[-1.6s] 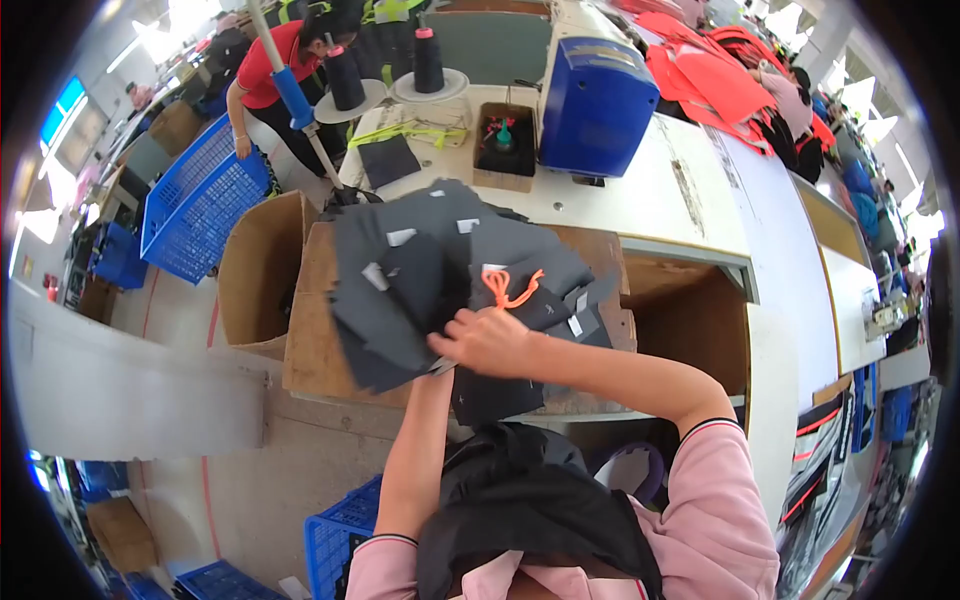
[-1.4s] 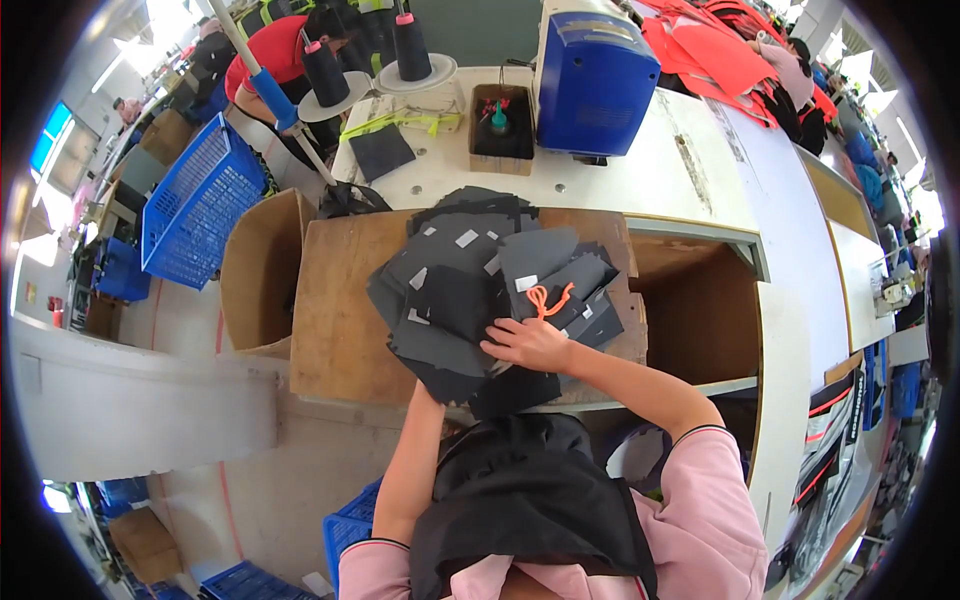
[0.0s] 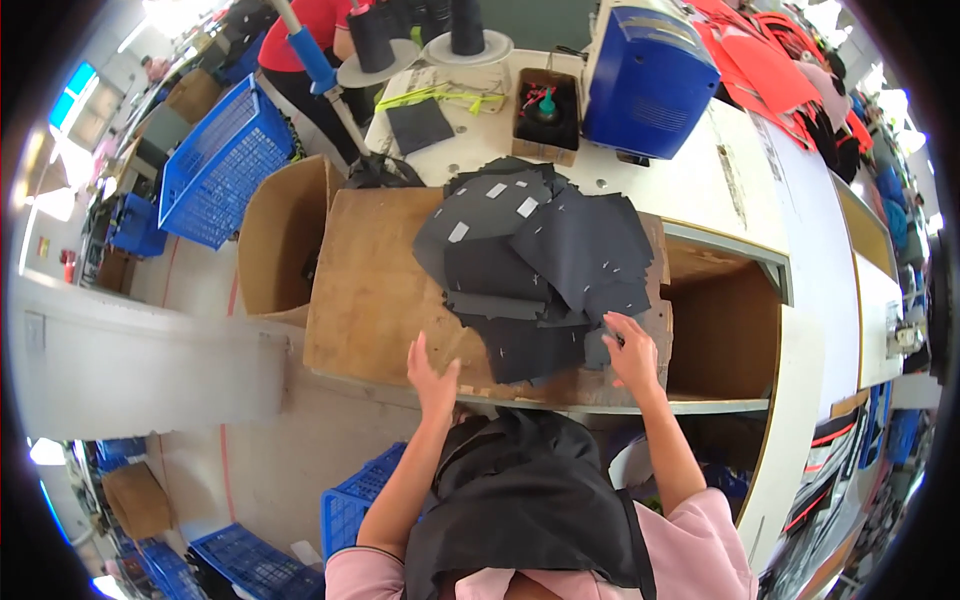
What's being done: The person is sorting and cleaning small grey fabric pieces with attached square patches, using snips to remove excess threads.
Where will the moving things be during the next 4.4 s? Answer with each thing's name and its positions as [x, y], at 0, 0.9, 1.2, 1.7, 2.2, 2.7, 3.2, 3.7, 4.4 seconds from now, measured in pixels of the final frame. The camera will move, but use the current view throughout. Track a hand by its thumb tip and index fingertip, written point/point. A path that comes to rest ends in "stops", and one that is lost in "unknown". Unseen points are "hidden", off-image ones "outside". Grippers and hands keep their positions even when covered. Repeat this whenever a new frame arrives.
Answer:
black thread snips with orange cord: [612, 333] [439, 328] [404, 384] [391, 438] [393, 462] [407, 446] [406, 380] [387, 335] [365, 378]
grey fabric piece with patches: hidden [404, 407] [391, 447] [386, 500] [401, 500] [411, 491] [385, 430] [346, 355] [339, 374]
left hand: [456, 363]/[427, 333] [352, 438]/[340, 389] [365, 473]/[315, 458] [361, 486]/[370, 476] [367, 482]/[375, 477] [379, 471]/[388, 464] [363, 396]/[373, 392] [341, 307]/[348, 307] [362, 341]/[365, 345]
right hand: [597, 339]/[598, 313] [421, 365]/[411, 358] [397, 413]/[387, 406] [393, 443]/[363, 432] [407, 462]/[378, 459] [414, 450]/[392, 445] [409, 387]/[393, 371] [365, 338]/[379, 335] [366, 387]/[376, 374]

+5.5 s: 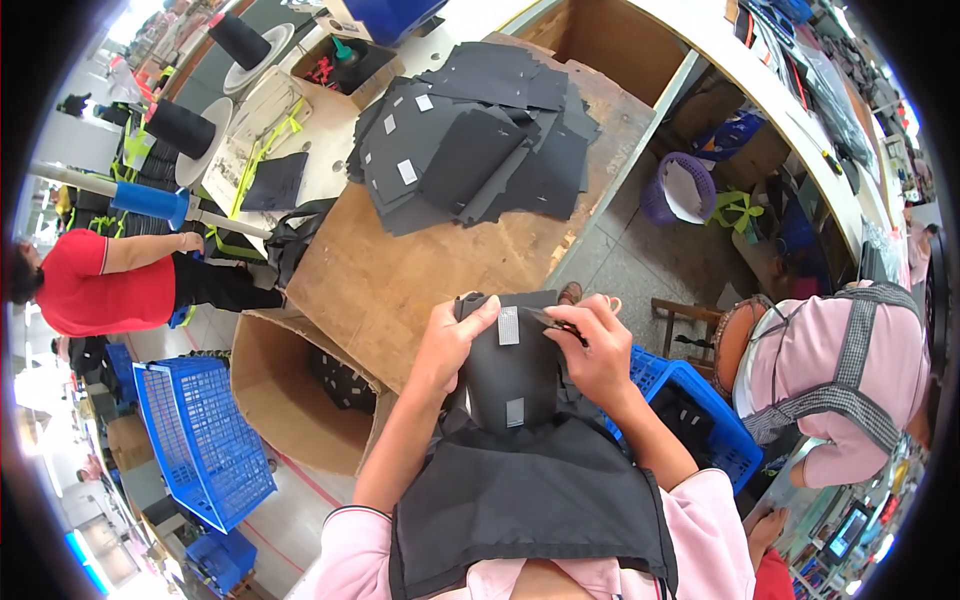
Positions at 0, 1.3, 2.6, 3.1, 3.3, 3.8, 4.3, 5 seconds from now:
black thread snips with orange cord: [555, 322] [525, 302] [526, 313] [544, 307] [542, 312] [536, 314] [543, 336] [540, 214]
grey fabric piece with patches: [509, 361] [480, 339] [479, 341] [481, 348] [484, 344] [486, 350] [494, 341] [410, 309]
left hand: [495, 300]/[497, 313] [494, 312]/[495, 307] [493, 320]/[494, 315] [489, 323]/[488, 318] [476, 312]/[479, 312] [474, 310]/[461, 310] [468, 304]/[463, 311] [368, 321]/[320, 311]
right hand: [552, 335]/[556, 311] [527, 313]/[528, 287] [525, 321]/[523, 298] [534, 311]/[534, 287] [520, 330]/[514, 314] [510, 330]/[508, 324] [534, 341]/[538, 314] [521, 217]/[532, 201]

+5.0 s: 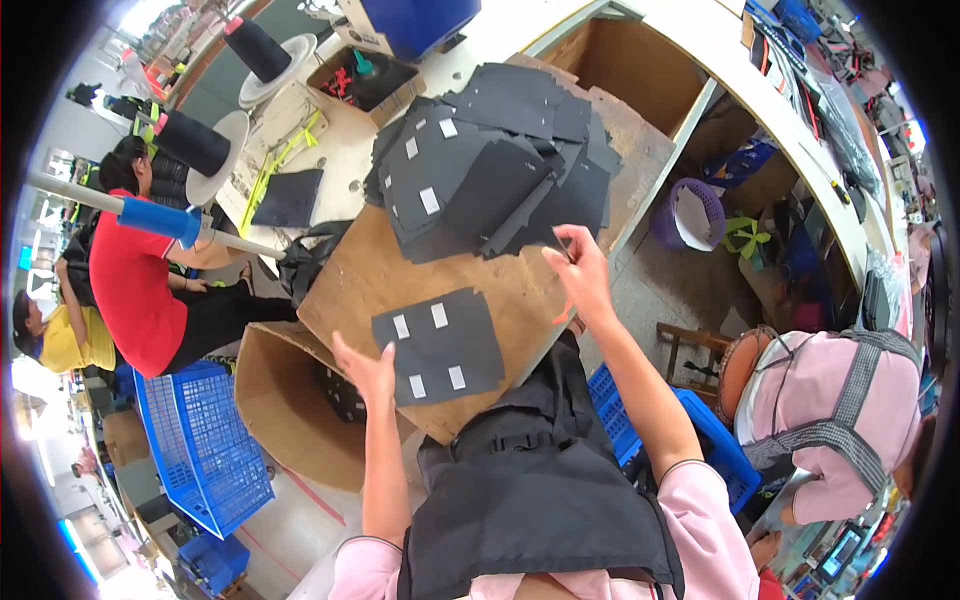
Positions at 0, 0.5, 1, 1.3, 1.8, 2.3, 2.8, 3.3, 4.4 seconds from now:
black thread snips with orange cord: [567, 252] [541, 229] [590, 298] [602, 317] [550, 356] [556, 352] [564, 340] [561, 358] [585, 332]
grey fabric piece with patches: [492, 190] [497, 236] [530, 303] [549, 365] [500, 385] [508, 384] [517, 402] [520, 401] [506, 321]
left hand: [387, 346]/[337, 333] [470, 315]/[446, 292] [441, 320]/[440, 300] [513, 332]/[499, 285] [488, 324]/[502, 337] [498, 330]/[512, 349] [531, 364]/[525, 355] [522, 355]/[521, 351] [447, 345]/[408, 307]
right hand: [548, 254]/[560, 238] [524, 209]/[526, 215] [566, 318]/[561, 306] [579, 351]/[561, 326] [545, 365]/[549, 343] [549, 362]/[551, 339] [541, 350]/[543, 350] [560, 367]/[567, 345] [559, 337]/[551, 333]

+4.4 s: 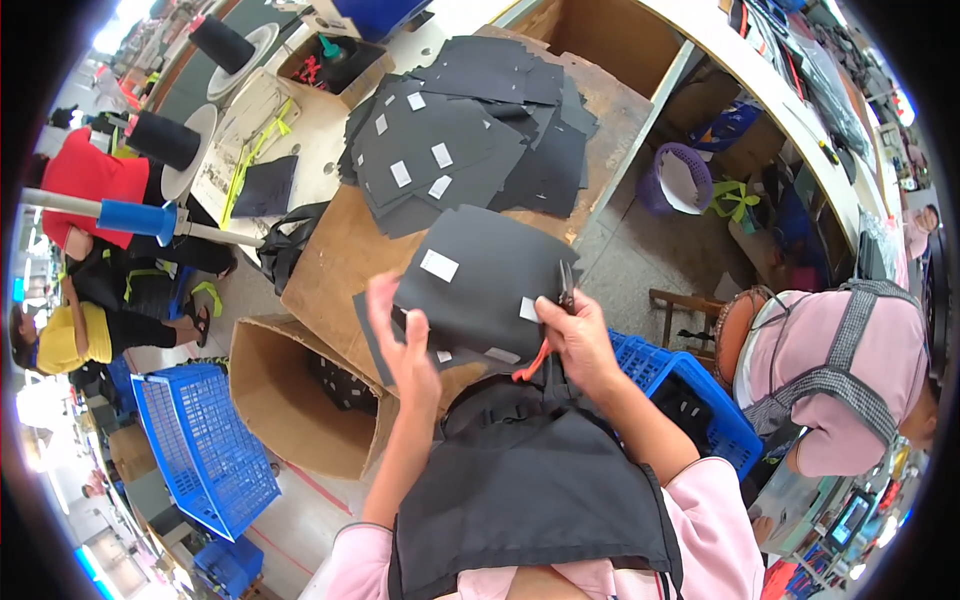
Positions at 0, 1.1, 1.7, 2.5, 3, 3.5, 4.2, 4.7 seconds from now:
black thread snips with orange cord: [567, 292] [540, 327] [563, 318] [540, 333] [549, 318] [487, 163] [543, 312] [540, 289]
grey fabric piece with patches: [483, 285] [489, 360] [511, 357] [503, 358] [491, 353] [413, 317] stops
grey fabric piece with patches: [429, 142] [429, 142] [429, 142] [429, 142] [429, 142] [422, 139] [478, 241] [477, 332]
left hand: [421, 312]/[382, 279] [512, 337]/[505, 317] [495, 313]/[491, 296] [501, 316]/[491, 304] [479, 315]/[467, 302] [415, 305]/[360, 272] [457, 256]/[455, 245] [493, 313]/[503, 295]
right hand: [541, 299]/[532, 295] [543, 337]/[544, 315] [539, 332]/[548, 319] [546, 345]/[545, 325] [541, 324]/[543, 307] [467, 161]/[491, 161] [522, 310]/[524, 321] [530, 290]/[510, 257]

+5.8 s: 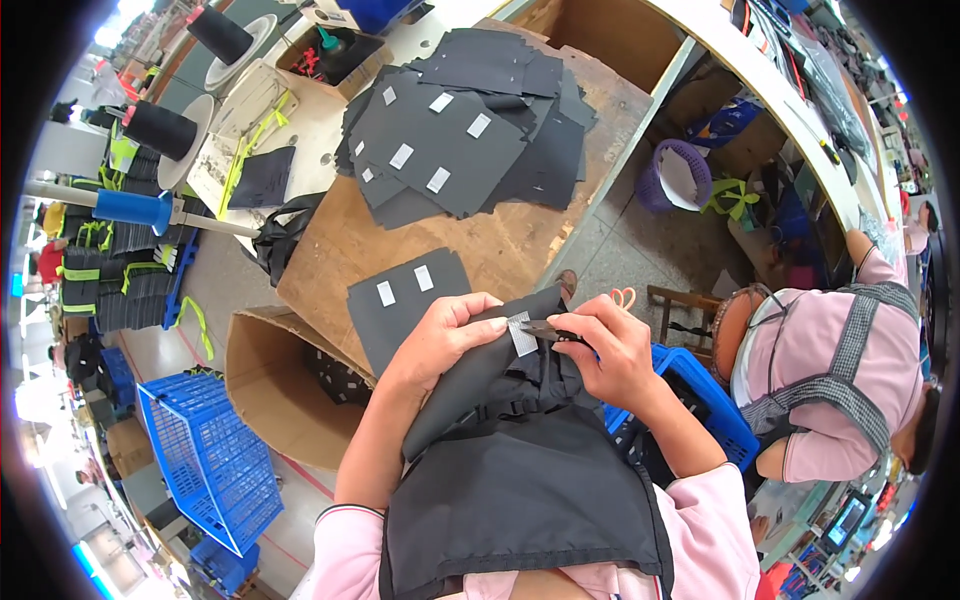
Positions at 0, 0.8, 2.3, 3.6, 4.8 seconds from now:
black thread snips with orange cord: [549, 331] [572, 320] [553, 346] [584, 284] [546, 326]
grey fabric piece with patches: [483, 364] [497, 358] [501, 367] [481, 323] [492, 349]
left hand: [505, 325]/[509, 324] [526, 339]/[526, 318] [530, 360]/[520, 337] [473, 398]/[473, 341] [485, 306]/[505, 307]
right hand: [561, 344]/[560, 322] [566, 336]/[571, 320] [566, 357]/[559, 336] [583, 263]/[549, 278] [544, 340]/[550, 306]

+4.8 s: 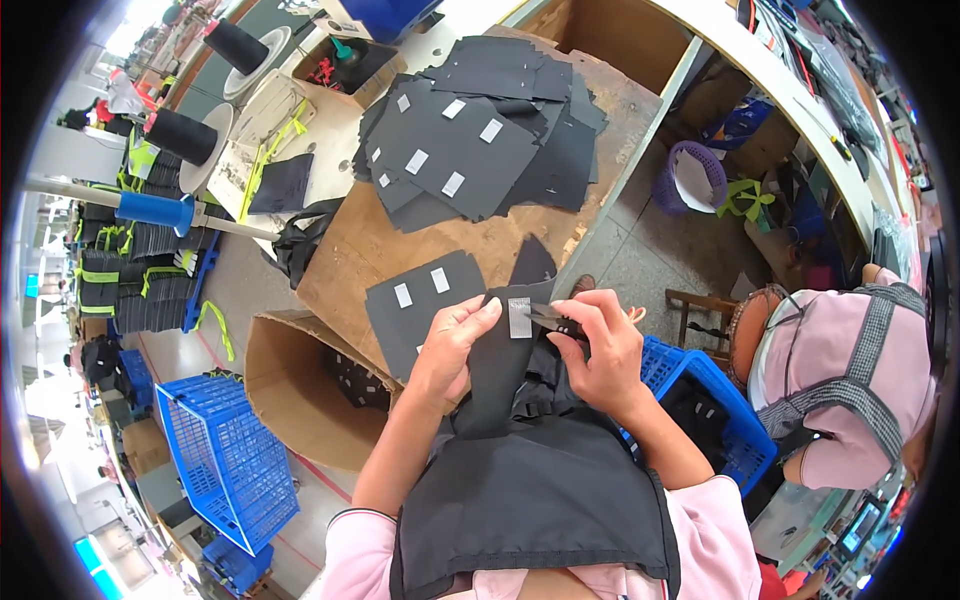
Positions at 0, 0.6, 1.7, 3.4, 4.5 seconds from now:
black thread snips with orange cord: [558, 322] [563, 319] [553, 323] [545, 200] [575, 323]
grey fabric piece with patches: [502, 342] [507, 352] [508, 353] [424, 315] [424, 315]
grey fabric piece with patches: [463, 148] [463, 148] [463, 148] [473, 195] [517, 350]
left hand: [498, 303]/[518, 305] [503, 309]/[522, 315] [513, 322]/[514, 314] [468, 215]/[403, 151] [532, 307]/[535, 314]
right hand: [556, 337]/[561, 302] [561, 331]/[560, 309] [558, 337]/[563, 311] [544, 205]/[542, 191] [585, 334]/[585, 315]

